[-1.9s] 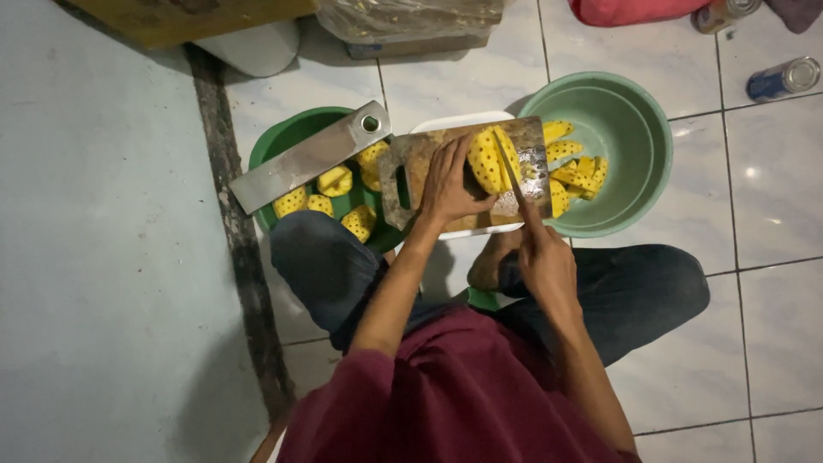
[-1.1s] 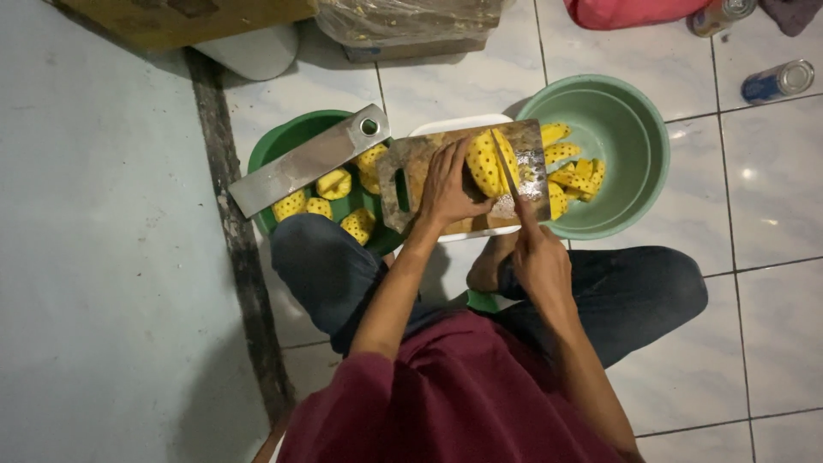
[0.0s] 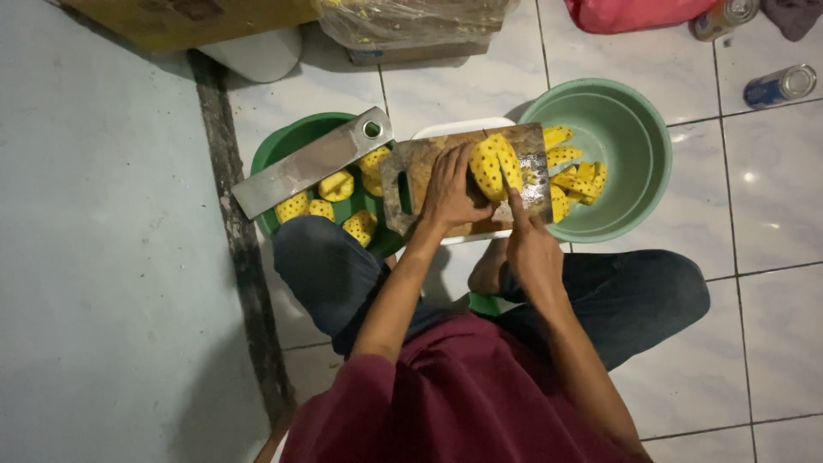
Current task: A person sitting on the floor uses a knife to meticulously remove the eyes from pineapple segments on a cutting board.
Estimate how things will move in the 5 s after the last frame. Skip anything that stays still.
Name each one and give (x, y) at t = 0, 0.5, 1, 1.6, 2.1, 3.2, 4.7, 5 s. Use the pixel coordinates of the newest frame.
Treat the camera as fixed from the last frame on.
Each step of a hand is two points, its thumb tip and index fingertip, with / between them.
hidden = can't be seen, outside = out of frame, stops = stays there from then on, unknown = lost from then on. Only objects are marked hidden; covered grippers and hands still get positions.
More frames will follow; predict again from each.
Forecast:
knife with pink handle: (512, 194) (516, 216) (514, 217) (511, 198) (517, 223) (510, 206) stops
right hand: (519, 232)/(513, 189) (521, 264)/(520, 219) (519, 268)/(521, 224) (510, 224)/(520, 191) (518, 254)/(524, 252) (511, 226)/(517, 220) (508, 229)/(517, 226) (511, 232)/(518, 227)

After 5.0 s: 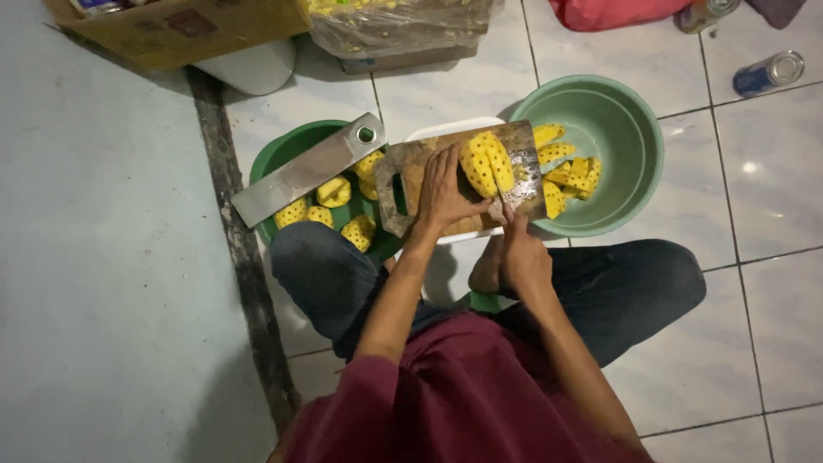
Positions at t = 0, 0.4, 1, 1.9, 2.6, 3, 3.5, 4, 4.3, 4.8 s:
knife with pink handle: (504, 203) (508, 220) (508, 219) (511, 220) (509, 214) (509, 208) (506, 211) (511, 200) (510, 214) (506, 216)
right hand: (505, 230)/(512, 224) (514, 255)/(519, 245) (514, 255)/(521, 252) (515, 253)/(524, 248) (513, 233)/(517, 233) (512, 227)/(520, 228) (507, 231)/(514, 229) (522, 224)/(529, 224) (515, 234)/(522, 233) (512, 244)/(519, 241)

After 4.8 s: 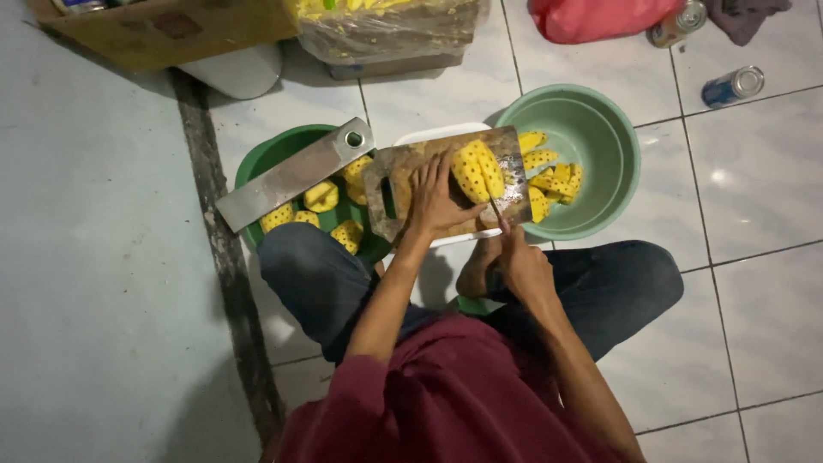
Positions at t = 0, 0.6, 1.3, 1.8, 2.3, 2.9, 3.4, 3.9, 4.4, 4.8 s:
knife with pink handle: (499, 216) (502, 220) (514, 229) (509, 224) (503, 195) (502, 199) (498, 191) (502, 194) (494, 185) (493, 188)
peeled yellow pineapple: (477, 171) (480, 181) (486, 185) (488, 185) (488, 183) (483, 185) (481, 181) (483, 178) stops
left hand: (486, 207)/(452, 146) (482, 217)/(460, 157) (486, 224)/(465, 162) (488, 222)/(465, 162) (488, 215)/(467, 160) (485, 218)/(462, 160) (486, 213)/(461, 158) (486, 211)/(461, 155) (477, 202)/(457, 149) (480, 207)/(458, 153)
right hand: (505, 243)/(512, 241) (505, 244)/(517, 247) (525, 264)/(530, 260) (519, 262)/(522, 254) (507, 208)/(516, 211) (511, 230)/(522, 206) (512, 216)/(510, 194) (517, 230)/(516, 194) (510, 212)/(508, 183) (508, 220)/(505, 186)

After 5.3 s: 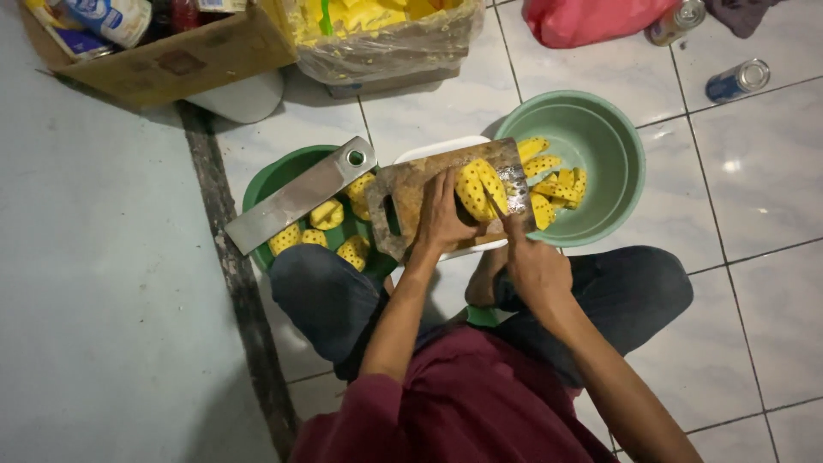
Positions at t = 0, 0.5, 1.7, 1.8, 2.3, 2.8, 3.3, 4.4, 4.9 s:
knife with pink handle: (499, 212) (494, 203) (500, 215) (497, 210) (495, 208) (498, 217) (489, 203) (502, 206) (515, 197)
left hand: (480, 229)/(456, 167) (485, 225)/(457, 169) (484, 226)/(456, 165) (480, 226)/(454, 165) (484, 226)/(457, 167) (483, 221)/(457, 166) (482, 212)/(453, 161) (480, 230)/(463, 165) (467, 221)/(471, 173)
right hand: (520, 255)/(512, 217) (509, 228)/(504, 198) (519, 262)/(510, 219) (513, 247)/(503, 208) (514, 251)/(503, 207) (519, 263)/(507, 218) (505, 235)/(494, 195) (515, 241)/(509, 204) (517, 244)/(516, 197)

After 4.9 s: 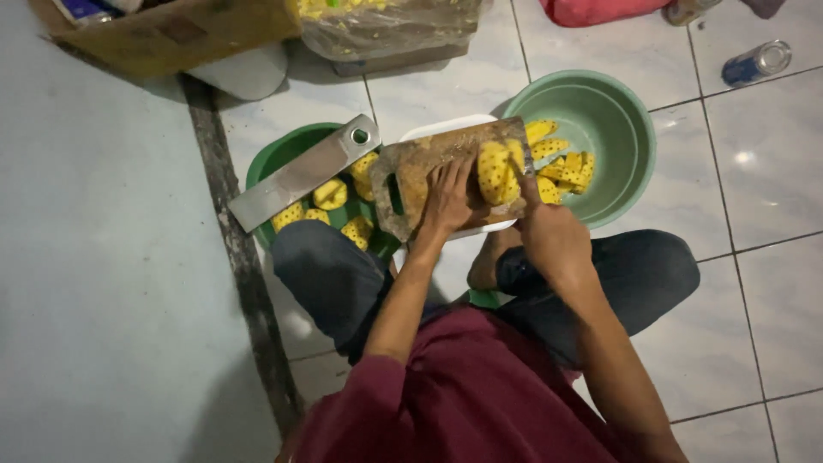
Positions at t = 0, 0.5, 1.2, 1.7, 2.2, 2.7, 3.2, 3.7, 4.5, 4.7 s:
knife with pink handle: (521, 176) (503, 194) (508, 179) (520, 140) (527, 181) (565, 162) (550, 170) (542, 195) (505, 195) (502, 200)
peeled yellow pineapple: (500, 171) (484, 171) (487, 172) (479, 142) (479, 142) (509, 143) (517, 162) (499, 169) (483, 166) (482, 166)
left hand: (471, 201)/(476, 152) (479, 186)/(444, 154) (493, 187)/(454, 143) (487, 168)/(449, 126) (497, 173)/(463, 112) (533, 165)/(520, 105) (499, 197)/(530, 141) (477, 180)/(509, 154) (488, 161)/(467, 134) (488, 162)/(464, 138)
right hand: (521, 225)/(523, 177) (517, 222)/(509, 193) (537, 205)/(521, 188) (546, 179)/(547, 160) (543, 217)/(543, 201) (578, 191)/(578, 182) (565, 200)/(566, 189) (558, 224)/(555, 213) (511, 243)/(515, 202) (514, 252)/(512, 211)

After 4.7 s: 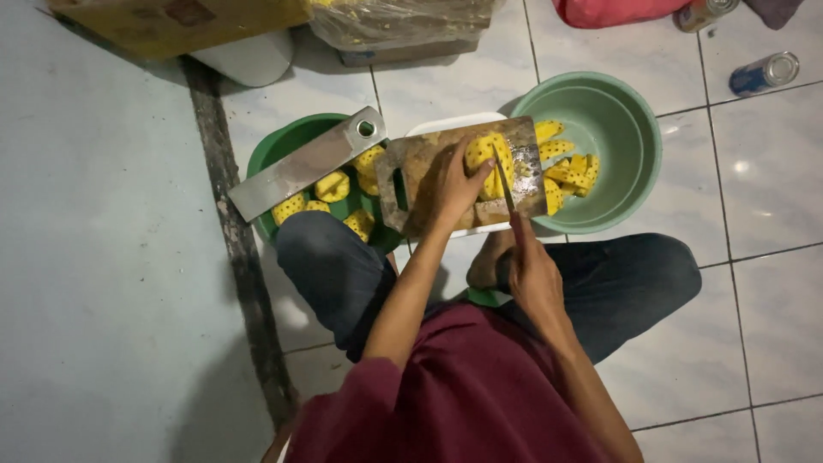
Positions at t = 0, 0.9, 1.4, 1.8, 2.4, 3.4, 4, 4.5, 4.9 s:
left hand: (495, 161)/(471, 136) (494, 178)/(478, 139) (496, 178)/(478, 141) (495, 175)/(477, 139) (496, 175)/(478, 141) (498, 205)/(480, 143) stops
right hand: (518, 253)/(518, 211) (522, 240)/(512, 198) (532, 247)/(516, 209) (528, 238)/(516, 206) (507, 255)/(513, 215) (505, 236)/(513, 235) (514, 241)/(520, 237) (516, 243)/(521, 236) (523, 253)/(526, 210)

